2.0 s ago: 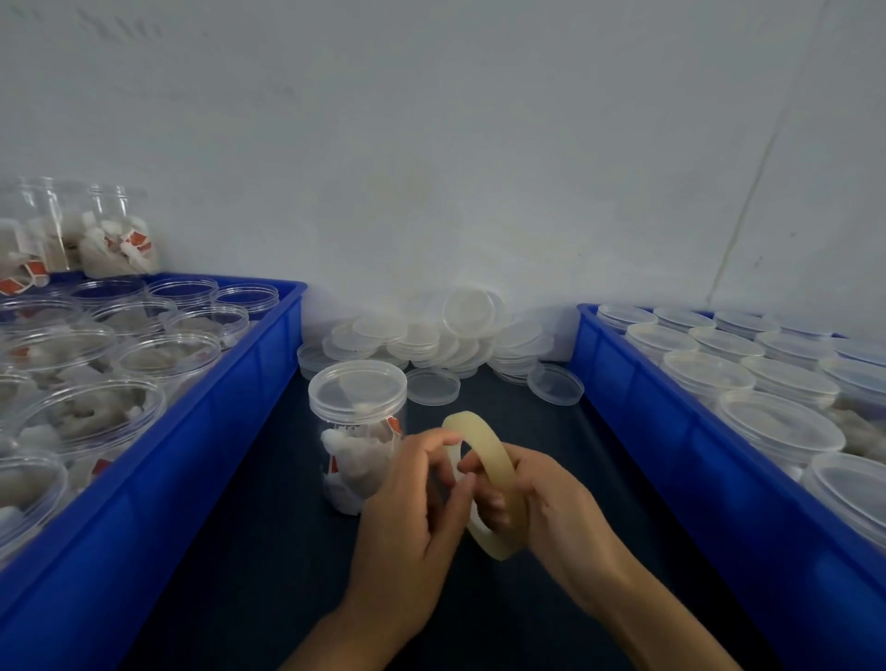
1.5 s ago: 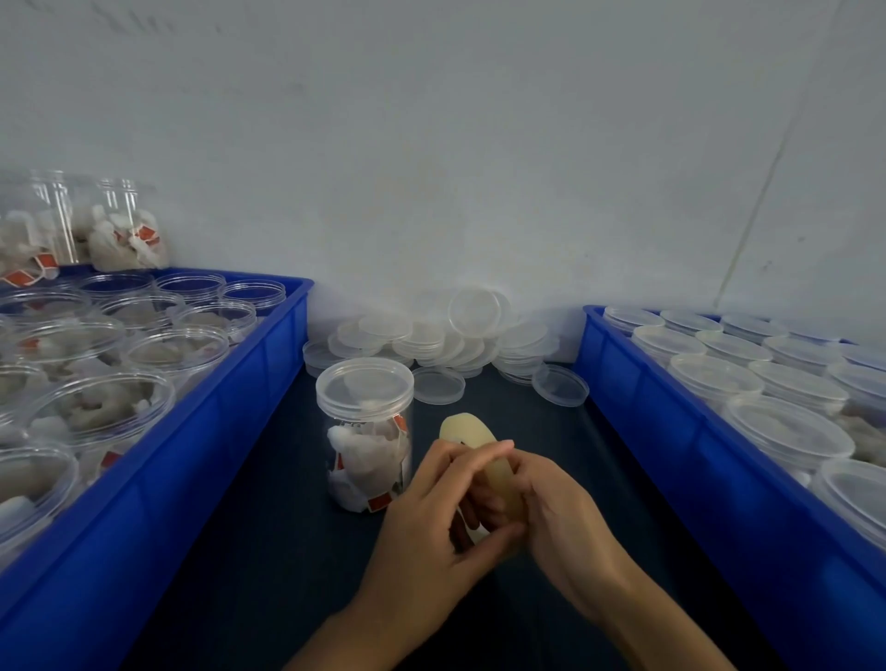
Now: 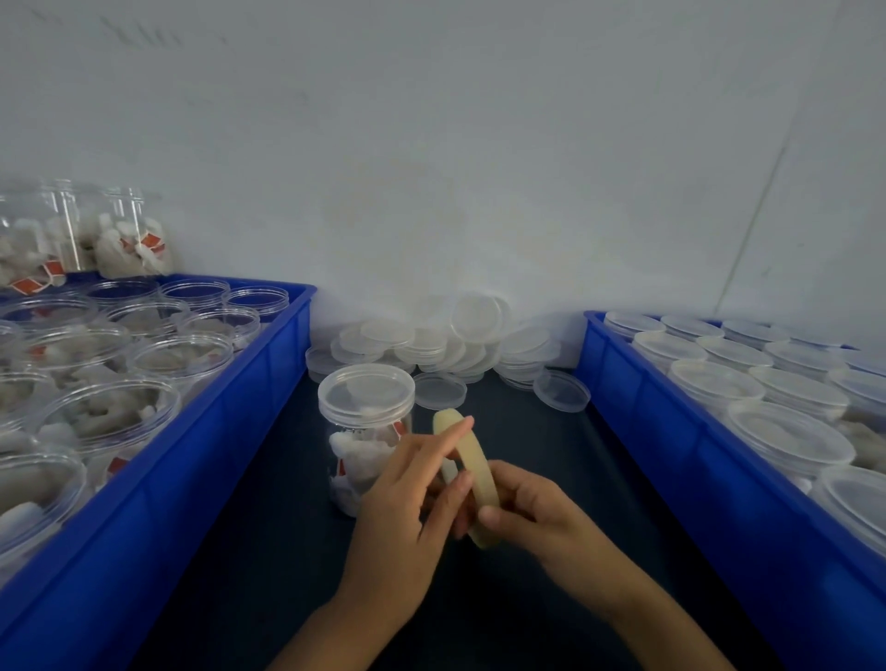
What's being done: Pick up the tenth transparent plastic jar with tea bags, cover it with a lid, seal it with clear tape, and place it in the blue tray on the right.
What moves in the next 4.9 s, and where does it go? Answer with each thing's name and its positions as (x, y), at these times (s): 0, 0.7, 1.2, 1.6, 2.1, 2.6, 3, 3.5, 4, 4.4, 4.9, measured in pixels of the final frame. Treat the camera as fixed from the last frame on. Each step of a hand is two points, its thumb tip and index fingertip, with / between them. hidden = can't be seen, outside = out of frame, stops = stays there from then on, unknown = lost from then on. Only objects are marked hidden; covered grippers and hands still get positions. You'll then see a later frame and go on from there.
lidded clear plastic jar of tea bags: (365, 437) (365, 437) (365, 437) (365, 437) (377, 437) (413, 479) (423, 490) stops
roll of clear tape: (467, 477) (485, 473) (493, 485) (509, 483) (544, 466) (546, 410) (513, 407) (499, 409) (492, 411) stops
left hand: (475, 471)/(480, 415) (454, 472)/(455, 483) (459, 480)/(457, 464) (445, 472)/(441, 453) (417, 428)/(368, 376) (429, 451)/(388, 365) (443, 461)/(416, 392) (414, 410)/(407, 404) (431, 427)/(405, 402) stops
right hand: (475, 503)/(450, 489) (457, 518)/(456, 505) (472, 490)/(463, 445) (467, 468)/(457, 478) (479, 469)/(476, 496) (467, 424)/(473, 454) (436, 409)/(435, 436) (427, 404)/(424, 434) (434, 410)/(420, 441) (431, 406)/(426, 426) (434, 404)/(430, 436)

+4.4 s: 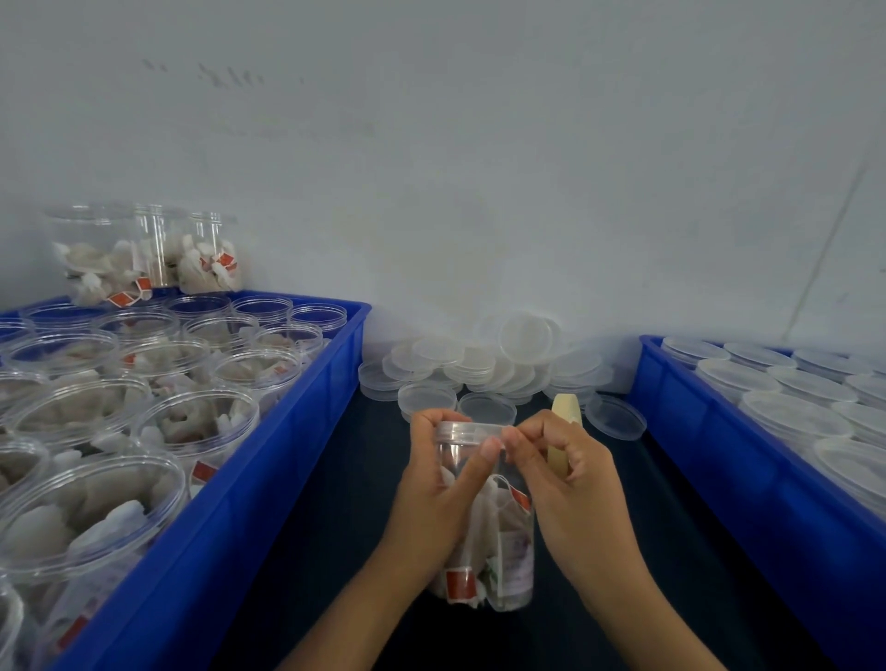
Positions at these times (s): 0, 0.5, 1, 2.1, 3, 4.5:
lidded clear plastic jar of tea bags: (485, 517) (485, 517) (483, 517) (481, 518) (472, 521) (449, 514)
roll of clear tape: (565, 436) (560, 434) (557, 435) hidden (571, 482) (557, 446)
left hand: (501, 442)/(474, 424) (501, 448)/(473, 423) (483, 439)/(470, 424) (468, 428)/(478, 426) (510, 457)/(471, 427) (498, 457)/(462, 412)
right hand: (503, 430)/(495, 450) (506, 428)/(500, 460) (498, 428)/(500, 454) (538, 450)/(494, 407) (551, 439)/(537, 399) (490, 470)/(468, 412)

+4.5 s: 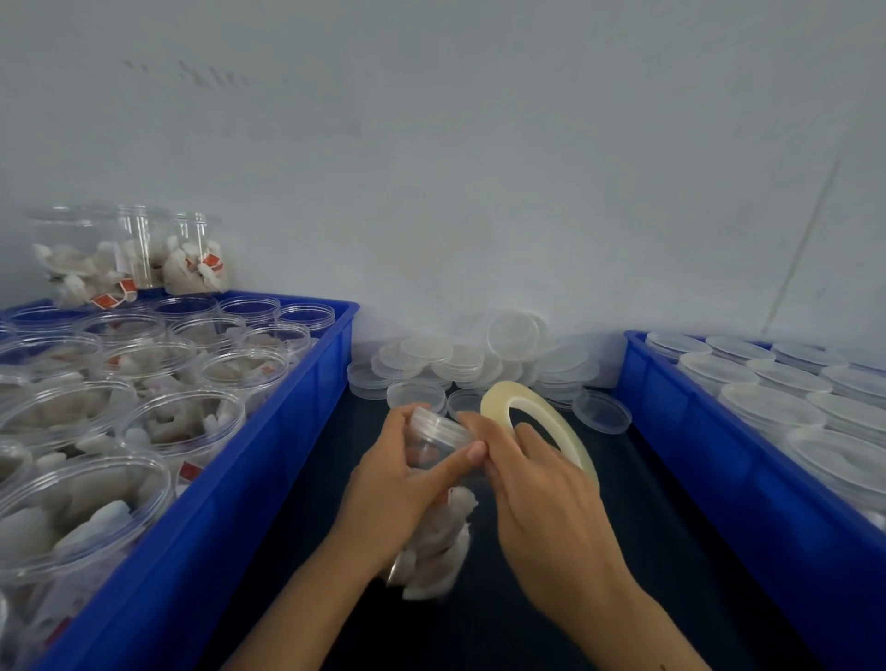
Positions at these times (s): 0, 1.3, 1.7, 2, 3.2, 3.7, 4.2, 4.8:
lidded clear plastic jar of tea bags: (435, 509) (427, 511) (441, 514) (444, 504) (435, 519) (439, 520) (461, 489) (434, 498)
roll of clear tape: (539, 440) (526, 479) (525, 500) (523, 500) (538, 462) (532, 467) (540, 520) (529, 468)
left hand: (480, 452)/(447, 408) (469, 448)/(449, 433) (442, 446)/(460, 437) (422, 415)/(436, 419) (471, 475)/(444, 425) (472, 489)/(434, 423) (459, 454)/(447, 407) (472, 483)/(434, 410)
right hand: (474, 464)/(452, 408) (510, 452)/(490, 400) (500, 462)/(484, 408) (502, 458)/(495, 420) (524, 445)/(542, 484) (509, 445)/(528, 483) (500, 452)/(511, 495) (487, 455)/(514, 491)

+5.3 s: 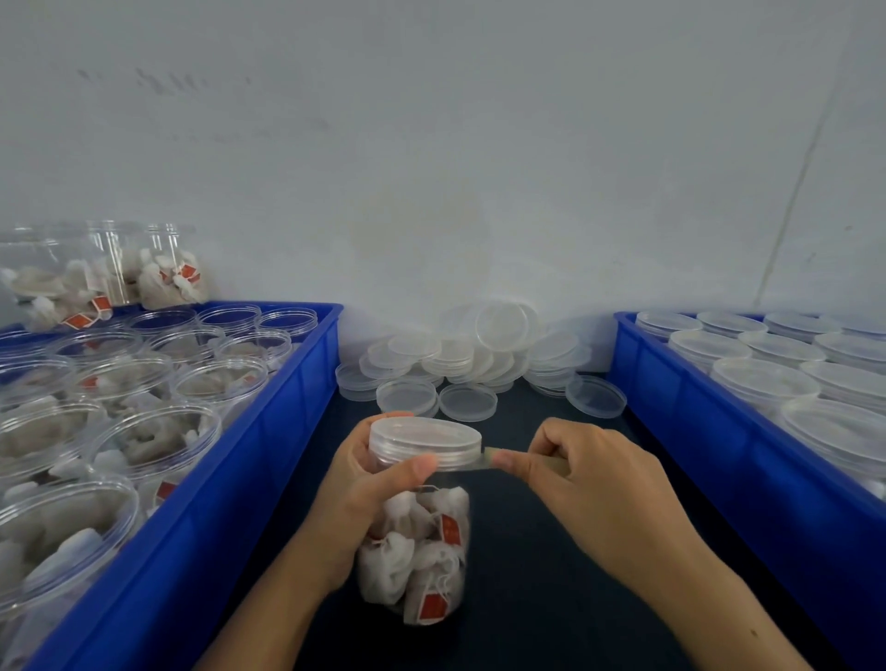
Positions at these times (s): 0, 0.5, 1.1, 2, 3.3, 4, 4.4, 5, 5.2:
lidded clear plastic jar of tea bags: (418, 522) (419, 521) (422, 496) (422, 519) (412, 512) (414, 519) (412, 526) (421, 532) (424, 538)
roll of clear tape: (523, 465) (514, 477) (507, 495) (523, 454) (516, 457) (531, 466) (512, 468) hidden hidden
left hand: (437, 481)/(427, 423) (442, 488)/(413, 419) (477, 456)/(439, 410) (460, 471)/(439, 431) (427, 444)/(435, 417) (428, 478)/(444, 438) (402, 492)/(424, 438) (401, 515)/(427, 438) (403, 524)/(430, 441)
right hand: (488, 446)/(533, 472) (480, 445)/(515, 476) (469, 460)/(502, 491) (489, 450)/(525, 494) (462, 464)/(509, 511) (476, 438)/(537, 484) (467, 445)/(453, 401) (479, 451)/(459, 438) (481, 449)/(449, 432)

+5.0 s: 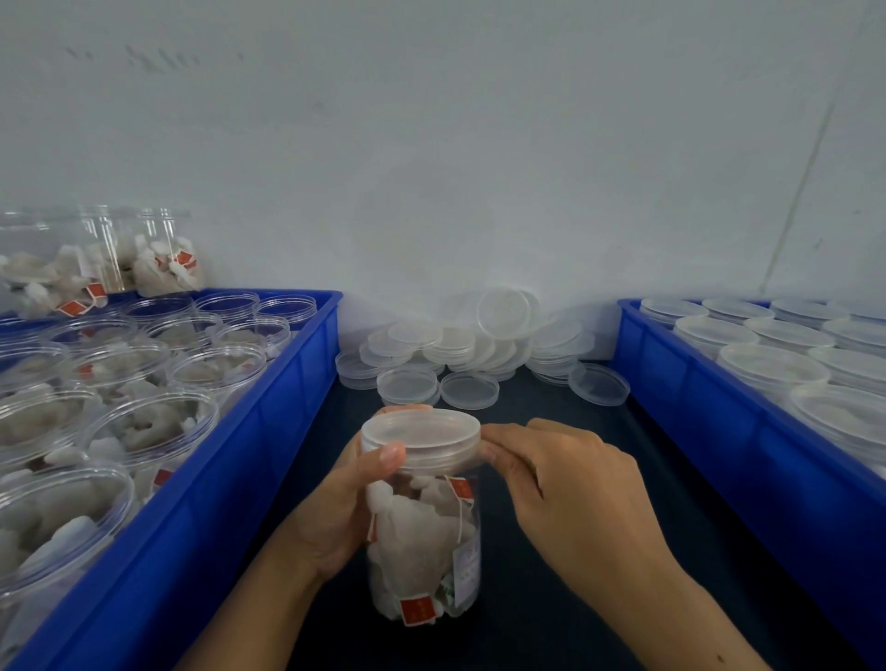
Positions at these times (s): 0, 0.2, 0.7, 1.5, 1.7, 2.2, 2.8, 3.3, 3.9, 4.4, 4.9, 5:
lidded clear plastic jar of tea bags: (424, 517) (427, 524) (423, 518) (420, 512) (424, 516) (424, 520) (436, 503) (434, 500) (436, 501) (438, 501) (451, 516) (450, 516)
roll of clear tape: hidden hidden hidden hidden hidden (500, 455) (504, 453) (517, 450) (537, 416) (530, 416) (542, 385) (525, 399)
left hand: (403, 500)/(429, 424) (405, 509)/(432, 427) (404, 459)/(427, 421) (401, 447)/(414, 419) (407, 456)/(422, 423) (418, 458)/(437, 424) (504, 482)/(462, 382) (519, 452)/(459, 390) (509, 443)/(467, 391) (507, 451)/(478, 391) (526, 475)/(503, 396) (521, 471)/(503, 395)
right hand: (482, 437)/(462, 423) (484, 434)/(451, 417) (509, 427)/(486, 404) (523, 419)/(506, 428) (521, 429)/(510, 441) (493, 437)/(478, 427) (493, 427)/(474, 395) (519, 442)/(534, 474) (495, 427)/(503, 448) (503, 441)/(495, 437) (546, 394)/(536, 403) (524, 415)/(518, 423)

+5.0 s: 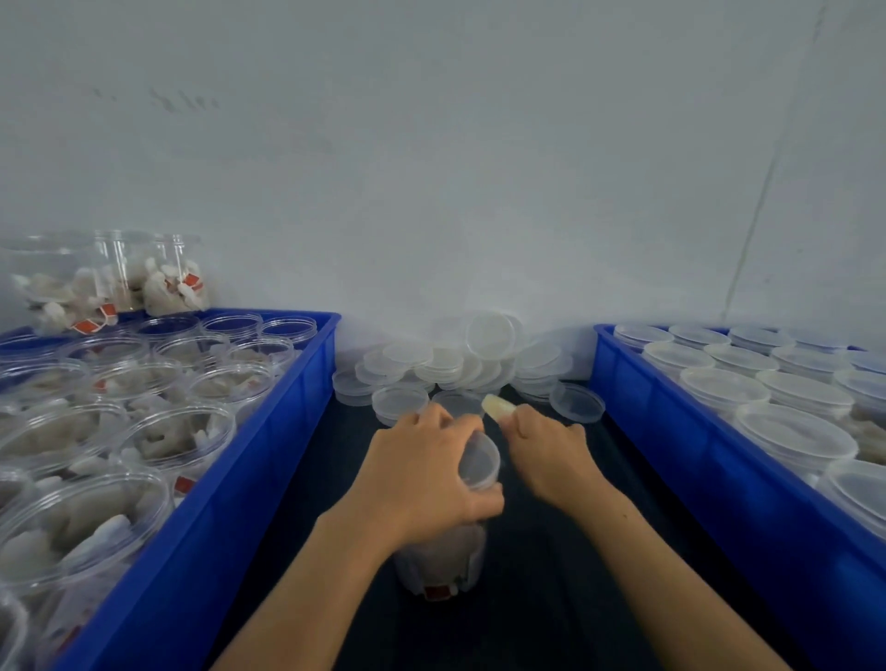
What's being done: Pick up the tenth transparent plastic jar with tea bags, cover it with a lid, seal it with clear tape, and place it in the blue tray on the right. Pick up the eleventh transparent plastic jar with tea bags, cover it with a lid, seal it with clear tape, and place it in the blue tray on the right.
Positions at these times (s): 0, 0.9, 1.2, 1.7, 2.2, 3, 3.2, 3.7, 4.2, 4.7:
lidded clear plastic jar of tea bags: (443, 519) (442, 518) (439, 520) (441, 513) (461, 502) outside outside outside (866, 439) hidden
roll of clear tape: (509, 415) (513, 487) stops
left hand: (506, 478)/(490, 412) (504, 481)/(487, 410) (512, 491)/(485, 409) (471, 545)/(416, 396) (484, 522)/(446, 435) outside outside/(867, 344) outside/(873, 442) unknown
right hand: (509, 430)/(503, 437) (502, 454)/(465, 444) (479, 454)/(451, 439) (491, 453)/(458, 446) (472, 472)/(488, 430) outside outside outside outside (500, 382)/(480, 379)

